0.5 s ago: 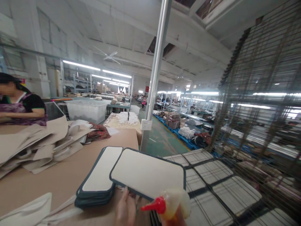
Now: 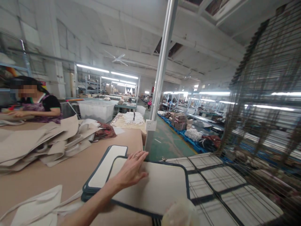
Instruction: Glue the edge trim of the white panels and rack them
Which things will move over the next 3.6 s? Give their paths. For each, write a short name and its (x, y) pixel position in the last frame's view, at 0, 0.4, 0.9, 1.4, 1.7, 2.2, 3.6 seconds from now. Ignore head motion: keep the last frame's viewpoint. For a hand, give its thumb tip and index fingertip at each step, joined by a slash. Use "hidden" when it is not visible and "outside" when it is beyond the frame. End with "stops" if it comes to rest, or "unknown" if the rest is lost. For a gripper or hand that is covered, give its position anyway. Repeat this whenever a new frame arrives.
white panel with dark trim: (148, 187) (129, 204) outside outside outside outside (118, 220)
glue bottle with red nozzle: hidden hidden (217, 196) (226, 212) (227, 216) (227, 220) (216, 224)
left hand: (145, 173)/(148, 156) (138, 183)/(145, 172) (123, 199)/(134, 192) (121, 197)/(133, 190) (121, 196)/(132, 190) (117, 194)/(130, 184) (119, 192)/(125, 180)

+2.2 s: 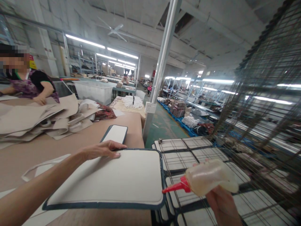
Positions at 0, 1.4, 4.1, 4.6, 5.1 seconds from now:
white panel with dark trim: (116, 177) (122, 176) (129, 164) (130, 165) (126, 165)
glue bottle with red nozzle: (207, 178) (198, 180) hidden (176, 184) (211, 170)
left hand: (121, 157)/(131, 152) (123, 157)/(127, 150) (130, 145)/(130, 142) (130, 145)/(130, 142) (122, 149)/(125, 142)
right hand: (208, 180)/(206, 166) (191, 185)/(200, 185) unknown

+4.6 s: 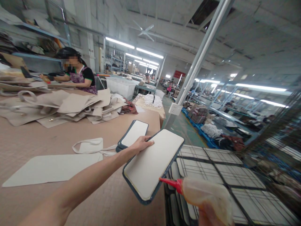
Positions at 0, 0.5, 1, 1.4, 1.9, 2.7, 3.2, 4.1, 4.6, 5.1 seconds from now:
white panel with dark trim: (154, 161) (152, 160) (149, 164) (153, 165) (164, 168) (155, 174) (152, 175) (157, 169) stops
glue bottle with red nozzle: (203, 195) (257, 195) (260, 185) (241, 191) (212, 171) (234, 161) (234, 171) (207, 172) (201, 182) hidden
left hand: (157, 142)/(155, 139) (151, 145)/(151, 138) (146, 150)/(146, 143) (149, 150)/(149, 143) (156, 157)/(155, 153) (147, 155)/(153, 150) (144, 157)/(154, 153) (155, 156)/(160, 149) (157, 162)/(163, 153) (156, 159)/(160, 151)
right hand: (201, 200)/(208, 194) (258, 199)/(260, 188) (262, 188)/(274, 171) (247, 192)/(248, 181) (214, 174)/(224, 172) (238, 164)/(238, 150) (241, 172)/(236, 154) (209, 172)/(218, 173) (199, 181)/(210, 182) unknown

